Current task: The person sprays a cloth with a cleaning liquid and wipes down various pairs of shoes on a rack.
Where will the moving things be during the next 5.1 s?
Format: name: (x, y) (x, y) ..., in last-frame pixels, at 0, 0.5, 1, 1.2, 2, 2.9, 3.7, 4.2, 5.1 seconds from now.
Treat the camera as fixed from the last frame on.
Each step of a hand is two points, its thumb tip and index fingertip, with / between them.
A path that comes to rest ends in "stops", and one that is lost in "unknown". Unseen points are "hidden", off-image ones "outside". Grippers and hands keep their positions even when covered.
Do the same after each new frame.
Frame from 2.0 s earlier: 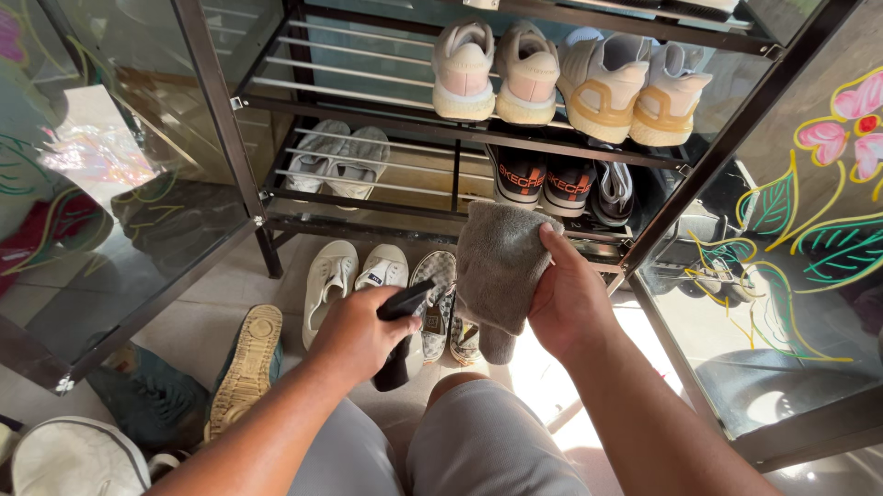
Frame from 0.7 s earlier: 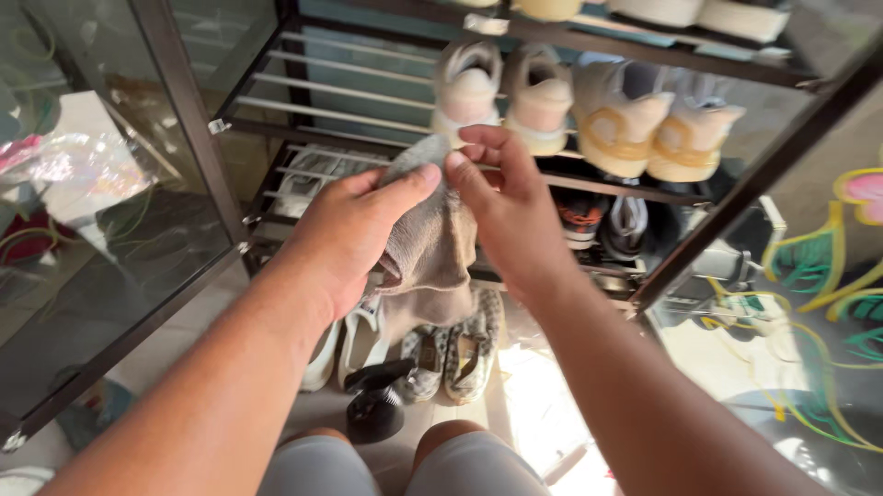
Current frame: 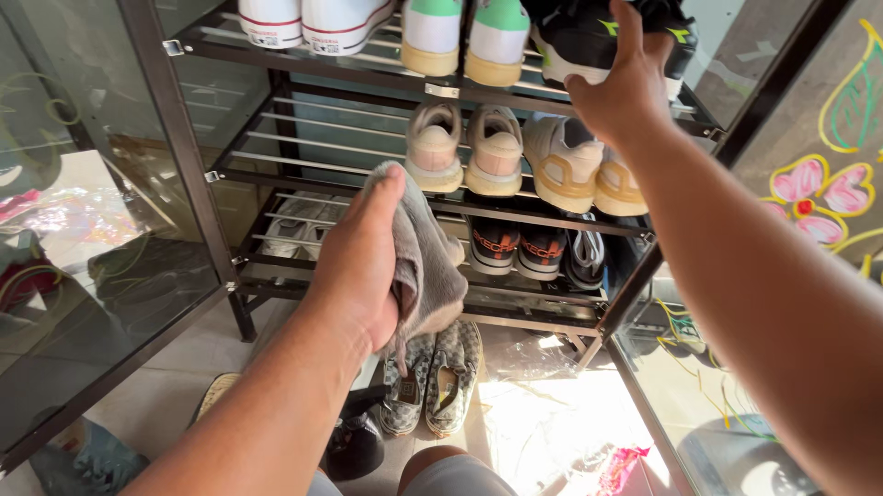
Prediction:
gray cleaning cloth: (425, 269) (423, 252) (442, 239) (444, 248) (187, 402) (257, 415) outside (213, 404) (378, 292)
black sneaker with white and neon green sole: (582, 41) (577, 23) (603, 46) (609, 70) outside outside outside outside (369, 297)
left hand: (390, 170)/(415, 182) (402, 145)/(430, 169) (415, 105)/(443, 138) (421, 103)/(446, 142) (210, 402)/(183, 391) (264, 428)/(255, 398) (218, 495)/(217, 476) (211, 387)/(222, 354) (369, 339)/(374, 279)
right hand: (575, 81)/(613, 6) (558, 71)/(615, 2) (571, 106)/(644, 31) (588, 152)/(672, 77) outside/(392, 462) outside/(310, 457) outside/(320, 451) outside/(407, 444) (434, 302)/(444, 304)

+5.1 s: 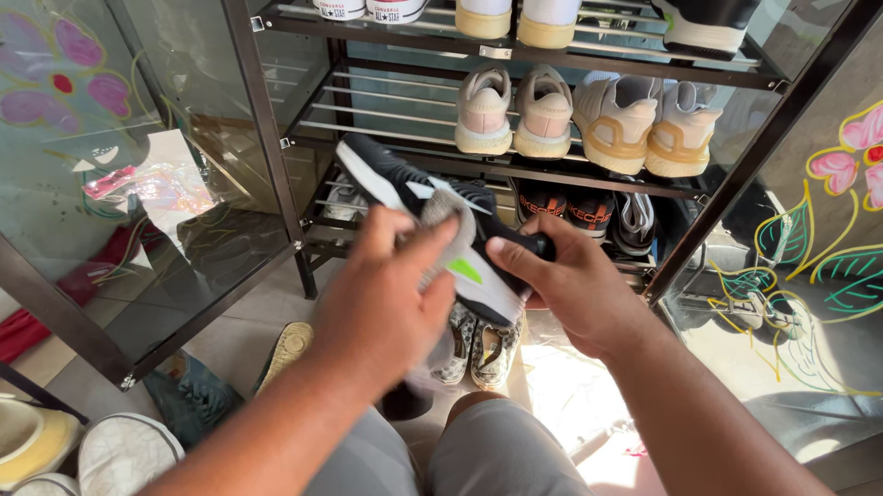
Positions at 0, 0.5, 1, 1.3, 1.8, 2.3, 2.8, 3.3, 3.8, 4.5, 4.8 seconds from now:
gray cleaning cloth: (447, 227) (415, 232) (424, 235) (449, 290) (433, 273) (377, 231) (377, 265) (384, 267) (420, 312) (452, 201) (377, 278)
black sneaker with white and neon green sole: (441, 227) (457, 165) (450, 164) (448, 158) (485, 177) (472, 190) (438, 200) (473, 228) (471, 266) (466, 285) (459, 283)
left hand: (438, 269)/(443, 215) (427, 166)/(421, 129) (440, 167)/(440, 136) (473, 227)/(487, 213) (459, 174)/(463, 153) (381, 145)/(383, 149) (358, 134)/(379, 142) (364, 172)/(370, 179) (455, 231)/(480, 202) (423, 218)/(446, 192) (386, 188)/(403, 152)
right hand: (495, 241)/(503, 246) (494, 175)/(497, 185) (489, 173)/(490, 183) (491, 180)/(497, 189) (523, 203)/(532, 207) (513, 247)/(545, 234) (565, 192)/(547, 189) (520, 207)/(450, 248) (463, 260)/(481, 216) (454, 288)/(469, 251) (456, 294)/(472, 246)

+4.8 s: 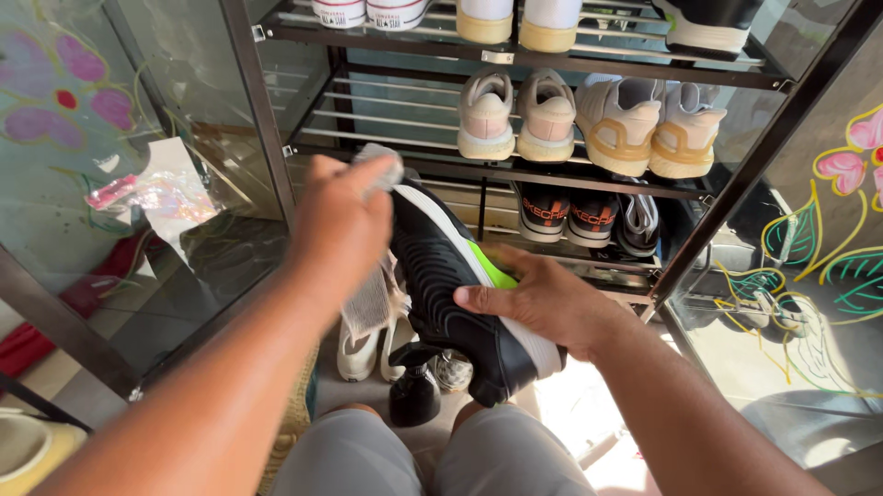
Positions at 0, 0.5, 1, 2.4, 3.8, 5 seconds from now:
gray cleaning cloth: (373, 282) (344, 228) (414, 301) (450, 199) (448, 315) (519, 233)
black sneaker with white and neon green sole: (455, 287) (443, 269) (466, 254) (476, 196) (534, 203) (541, 218)
left hand: (381, 192)/(398, 156) (346, 163)/(343, 126) (445, 202)/(463, 164) (456, 254)/(462, 203) (450, 239)/(470, 195) (493, 261)/(524, 228)
right hand: (453, 297)/(468, 249) (453, 271)/(472, 247) (480, 230)/(479, 219) (510, 200)/(486, 221) (562, 215)/(510, 219) (541, 229)/(479, 232)

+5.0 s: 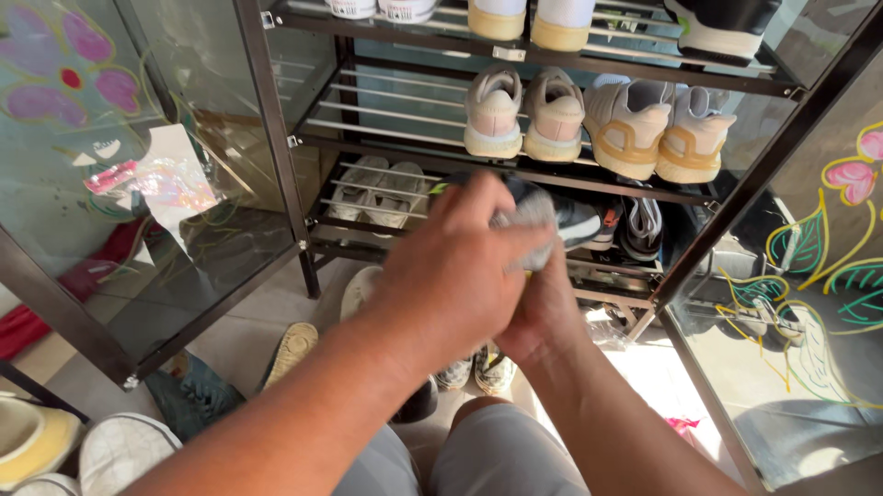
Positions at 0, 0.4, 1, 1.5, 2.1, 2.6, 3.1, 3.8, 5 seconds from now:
gray cleaning cloth: (531, 227) (501, 181) (443, 311) (440, 316) (460, 179) (463, 146) (424, 245) (394, 249) (372, 313)
black sneaker with white and neon green sole: (552, 214) (516, 229) (502, 229) (512, 208) (495, 233) (493, 213) (459, 238) (463, 202) (463, 217)
left hand: (505, 255)/(537, 222) (473, 224)/(513, 178) (453, 238)/(484, 196) (444, 249)/(485, 202) (435, 223)/(456, 172) (451, 190)/(476, 130) (438, 167)/(461, 116) (412, 123)/(405, 150) (370, 216)/(357, 187)
right hand: (551, 225)/(488, 226) (556, 231)/(496, 230) (537, 227)/(490, 225) (534, 214)/(492, 205) (533, 232)/(484, 227) (496, 224)/(475, 234) (452, 257)/(446, 262) (458, 286)/(517, 228) (521, 231)/(517, 232)

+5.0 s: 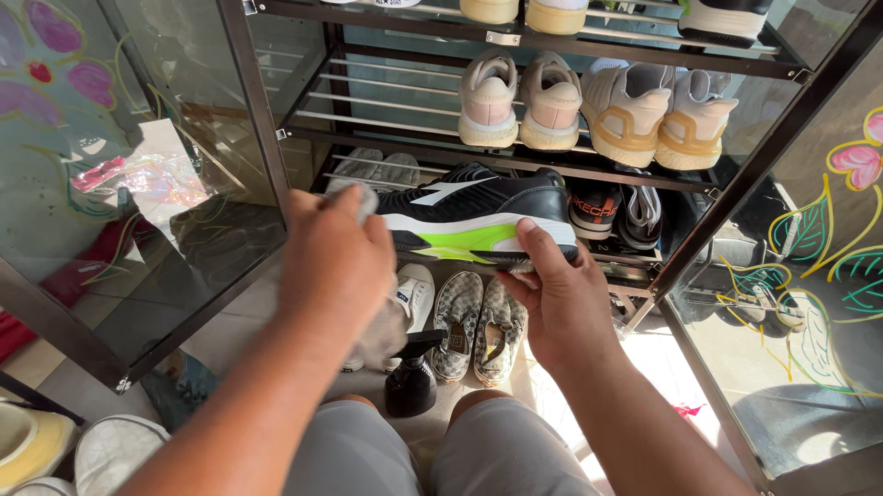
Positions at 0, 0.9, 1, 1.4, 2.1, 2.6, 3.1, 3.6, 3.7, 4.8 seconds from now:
gray cleaning cloth: (378, 317) (468, 185) (450, 172) (402, 299) (428, 200) (411, 316) (365, 299) (418, 312) (413, 316) (355, 255)
black sneaker with white and neon green sole: (469, 216) (494, 211) (479, 223) (454, 238) (480, 214) (509, 191) (518, 168) (458, 224) (458, 230) (492, 229)
left hand: (374, 218)/(360, 188) (472, 224)/(496, 171) (456, 213)/(473, 161) (424, 190)/(438, 157) (422, 234)/(448, 182) (400, 249)/(415, 197) (357, 225)/(356, 188) (378, 159)/(433, 203) (386, 167)/(435, 205) (368, 201)/(365, 173)
right hand: (529, 230)/(525, 230) (456, 249)/(488, 174) (454, 252)/(489, 180) (441, 280)/(478, 189) (466, 243)/(502, 174) (536, 195)/(565, 171) (576, 188)/(610, 176) (463, 289)/(530, 192) (461, 311)/(500, 221) (534, 233)/(503, 234)

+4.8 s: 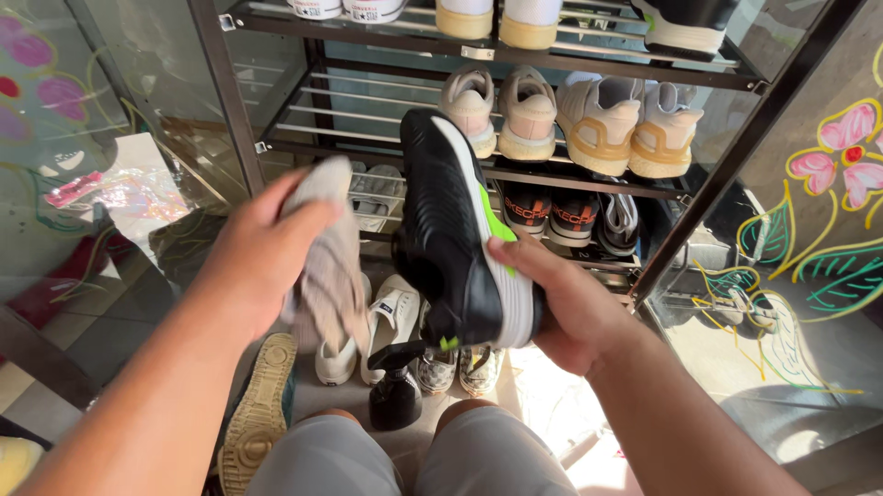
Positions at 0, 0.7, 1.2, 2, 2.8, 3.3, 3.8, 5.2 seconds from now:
gray cleaning cloth: (328, 262) (355, 240) (358, 154) (364, 223) (366, 283) (387, 280) (467, 166) (477, 179)
black sneaker with white and neon green sole: (462, 234) (452, 286) (450, 283) (482, 253) (488, 251) (505, 217) (482, 245) (504, 174)
left hand: (341, 208)/(339, 181) (386, 178)/(406, 144) (351, 177)/(370, 142) (374, 140)/(384, 102) (382, 216)/(400, 177) (391, 216)/(402, 179) (464, 214)/(483, 183) (485, 233)/(484, 175)
right hand: (501, 237)/(474, 239) (493, 286)/(484, 270) (516, 291)/(478, 302) (559, 266)/(497, 270) (561, 270)/(514, 276) (579, 254)/(525, 252) (502, 268)/(496, 231) (521, 216)/(526, 201)

